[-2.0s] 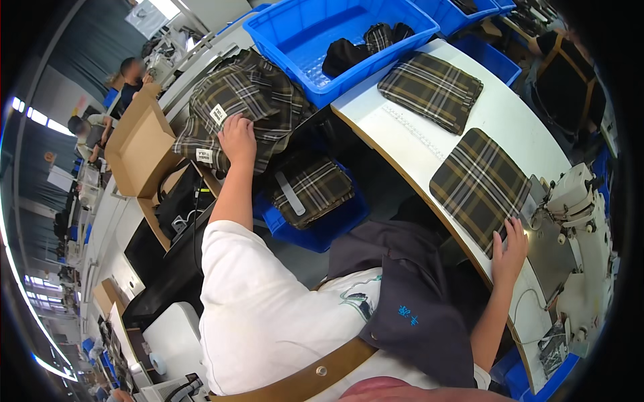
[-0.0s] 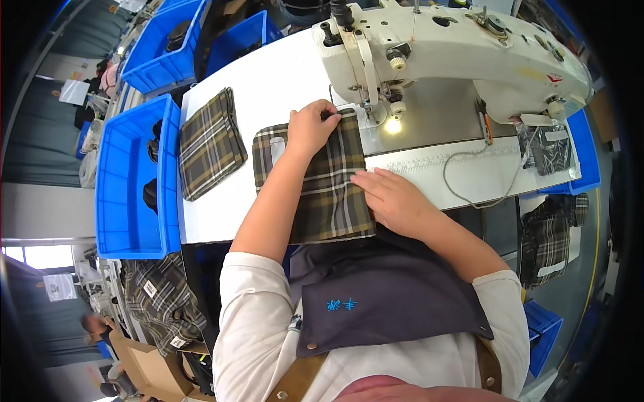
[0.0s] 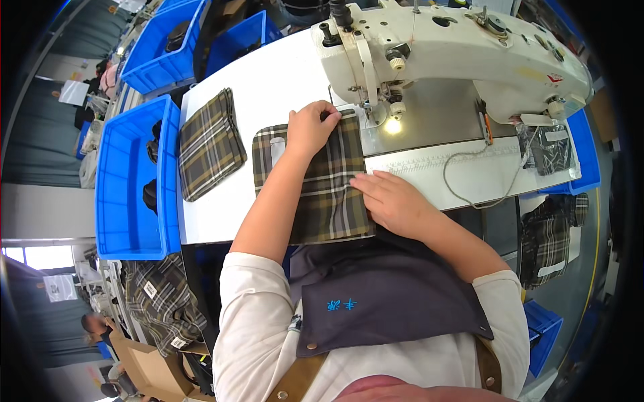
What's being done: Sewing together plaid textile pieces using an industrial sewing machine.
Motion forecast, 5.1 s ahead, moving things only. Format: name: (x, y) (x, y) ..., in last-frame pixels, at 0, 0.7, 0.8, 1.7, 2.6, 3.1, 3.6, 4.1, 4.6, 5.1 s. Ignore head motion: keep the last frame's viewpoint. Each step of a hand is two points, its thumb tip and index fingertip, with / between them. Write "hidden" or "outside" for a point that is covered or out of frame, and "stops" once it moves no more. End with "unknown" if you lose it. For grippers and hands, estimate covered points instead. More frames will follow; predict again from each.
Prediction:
plaid panel with white strip: (314, 179) (312, 177) (312, 177) (326, 186) (327, 185) (334, 191) (336, 196) (325, 184) (323, 156) (319, 132)
left hand: (338, 116)/(331, 115) (339, 115)/(331, 118) (340, 115)/(331, 118) (363, 138)/(367, 124) (364, 144)/(369, 127) (371, 241)/(376, 222) (371, 228)/(376, 226) (378, 212)/(384, 185) (374, 186)/(379, 158) (369, 158)/(372, 134)
right hand: (373, 206)/(369, 198) (373, 210)/(369, 199) (374, 209)/(369, 198) (390, 218)/(386, 205) (392, 216)/(393, 208) (387, 223)/(387, 237) (397, 227)/(399, 221) (396, 232)/(392, 225) (393, 201)/(390, 197) (389, 175)/(390, 174)

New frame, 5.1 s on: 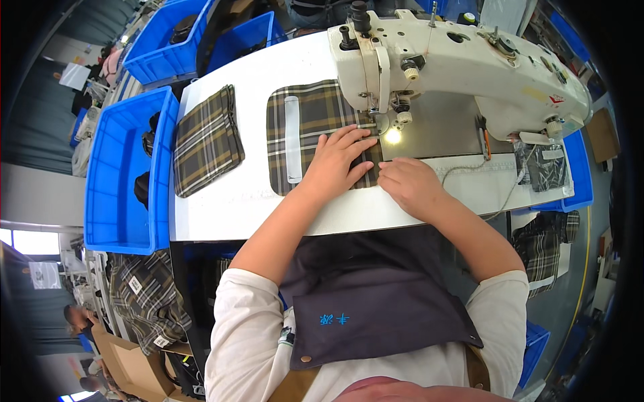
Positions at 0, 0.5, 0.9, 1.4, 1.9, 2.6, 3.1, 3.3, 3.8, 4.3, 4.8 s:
plaid panel with white strip: (323, 136) (320, 115) (316, 101) (310, 94) (310, 93) (316, 181) (233, 288) (221, 301) stops
plain plaid panel: (207, 141) (207, 141) (207, 141) (207, 141) (207, 141) (207, 141) (207, 141) (207, 141) (209, 143) (203, 137) (309, 179)
left hand: (368, 166)/(373, 142) (361, 139)/(356, 123) (358, 120)/(358, 108) (355, 108)/(354, 93) (338, 90)/(339, 76) (288, 169)/(287, 153) (238, 297)/(232, 302) (217, 288)/(202, 294) (232, 142)/(228, 145) (207, 133)/(213, 136) (345, 202)/(341, 186)
right hand: (387, 184)/(389, 183) (383, 168)/(380, 158) (379, 167)/(380, 141) (381, 165)/(382, 140) (386, 161)/(388, 136) (399, 148)/(398, 131) (403, 139)/(400, 122) (402, 139)/(399, 121) (400, 149)/(399, 133) (395, 151)/(394, 136) (357, 190)/(351, 170)

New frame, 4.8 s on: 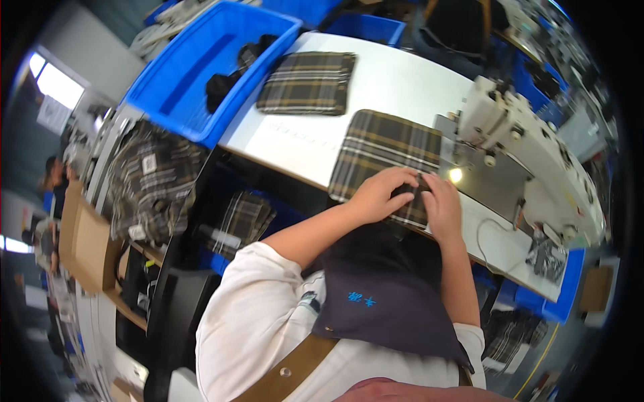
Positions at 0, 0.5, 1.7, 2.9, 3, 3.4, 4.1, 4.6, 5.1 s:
plaid panel with white strip: (157, 172) (156, 171) (174, 166) (399, 176) (399, 176) (401, 175) (413, 178) (412, 177) (419, 179)
left hand: (409, 199)/(414, 185) (179, 185)/(174, 172) (154, 145)/(158, 146) (433, 153)/(426, 150) (432, 155)/(425, 150) (432, 156)/(426, 151) (440, 169)/(451, 160) (441, 169)/(452, 160) (408, 237)/(426, 222)
right hand: (421, 196)/(422, 180) (428, 193)/(432, 176) (422, 196)/(430, 180) (410, 228)/(416, 216) (409, 227)/(416, 216) (410, 228)/(417, 217) (426, 234)/(431, 219) (429, 233)/(433, 220) (424, 258)/(430, 250)

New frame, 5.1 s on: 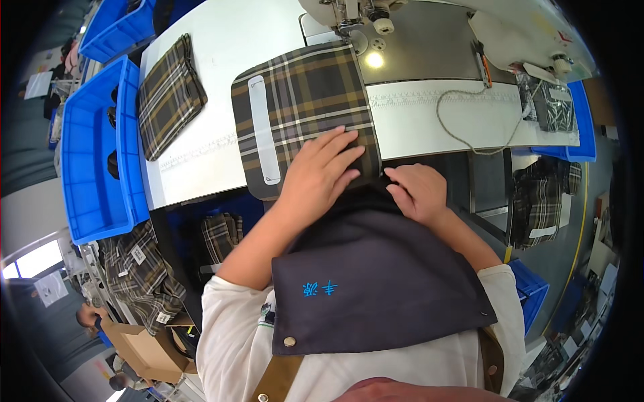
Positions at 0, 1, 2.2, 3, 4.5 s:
plaid panel with white strip: (305, 119) (304, 116) (294, 73) (285, 40) (278, 26)
left hand: (354, 175)/(362, 147) (362, 174)/(363, 164) (348, 97)/(353, 68) (336, 56)/(332, 36) (251, 31)/(227, 29)
right hand: (389, 185)/(389, 172) (384, 186)/(379, 178) (376, 117)/(379, 117) (366, 94)/(359, 72) (368, 85)/(366, 61)

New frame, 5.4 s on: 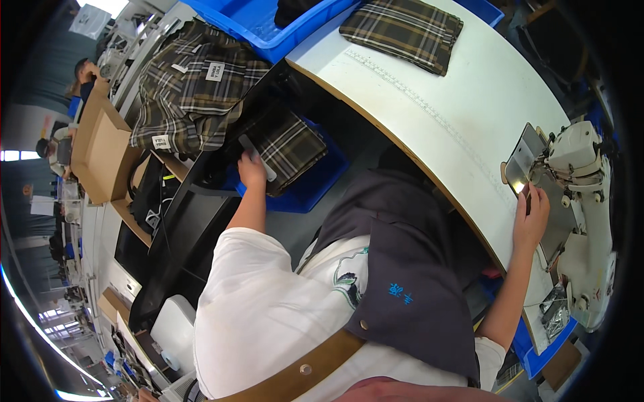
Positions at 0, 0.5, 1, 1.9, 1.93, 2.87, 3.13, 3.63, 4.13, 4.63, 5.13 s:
plain plaid panel: (401, 32) (401, 32) (408, 29) (474, 148) (474, 148) (474, 148) (474, 148) hidden hidden hidden hidden
plaid panel with white strip: (213, 80) (213, 80) (213, 80) (213, 80) (213, 80) (283, 58) (492, 111) (464, 153) (465, 164) (463, 167) (462, 169)
left hand: (256, 154)/(246, 149) (403, 49)/(405, 38) (424, 38)/(420, 41) (303, 67)/(295, 55) (280, 71)/(273, 57) (274, 11)/(270, 8) (506, 53)/(501, 50) (506, 133)/(501, 119) (511, 148)/(509, 139) (515, 153)/(509, 147) (515, 158)/(520, 161)
right hand: (523, 196)/(532, 184) (524, 202)/(534, 192) (520, 203)/(531, 193) (492, 198)/(504, 182) (492, 198)/(504, 182) (493, 198)/(506, 183) (487, 198)/(501, 183) (478, 211)/(492, 186) (483, 221)/(494, 212) (479, 229)/(489, 216) (479, 232)/(489, 218)

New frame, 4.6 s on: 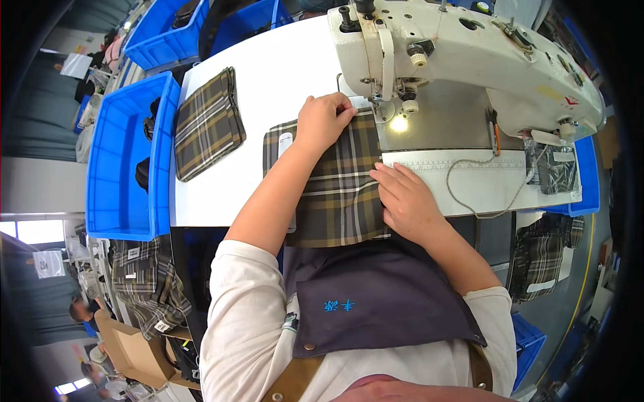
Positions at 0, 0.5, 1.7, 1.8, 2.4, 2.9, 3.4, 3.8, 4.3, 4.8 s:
plaid panel with white strip: (325, 179) (325, 182) (333, 176) (333, 174) (336, 178) (332, 175) (330, 158) (328, 137) (326, 115) (322, 93)
left hand: (354, 111)/(345, 113) (357, 115)/(362, 112) (372, 152)/(380, 133) (375, 189)/(386, 169) (372, 232)/(377, 229) (377, 223)/(383, 205) (372, 196)/(382, 168) (370, 169)/(379, 145) (367, 140)/(370, 119) (362, 113)/(362, 94)
right hand: (385, 207)/(380, 191) (389, 207)/(383, 190) (398, 212)/(394, 198) (399, 225)/(398, 212) (401, 226)/(397, 231) (396, 243)/(391, 235) (394, 221)/(391, 213) (395, 196)/(392, 190) (393, 168)/(393, 166) (388, 153)/(385, 136)

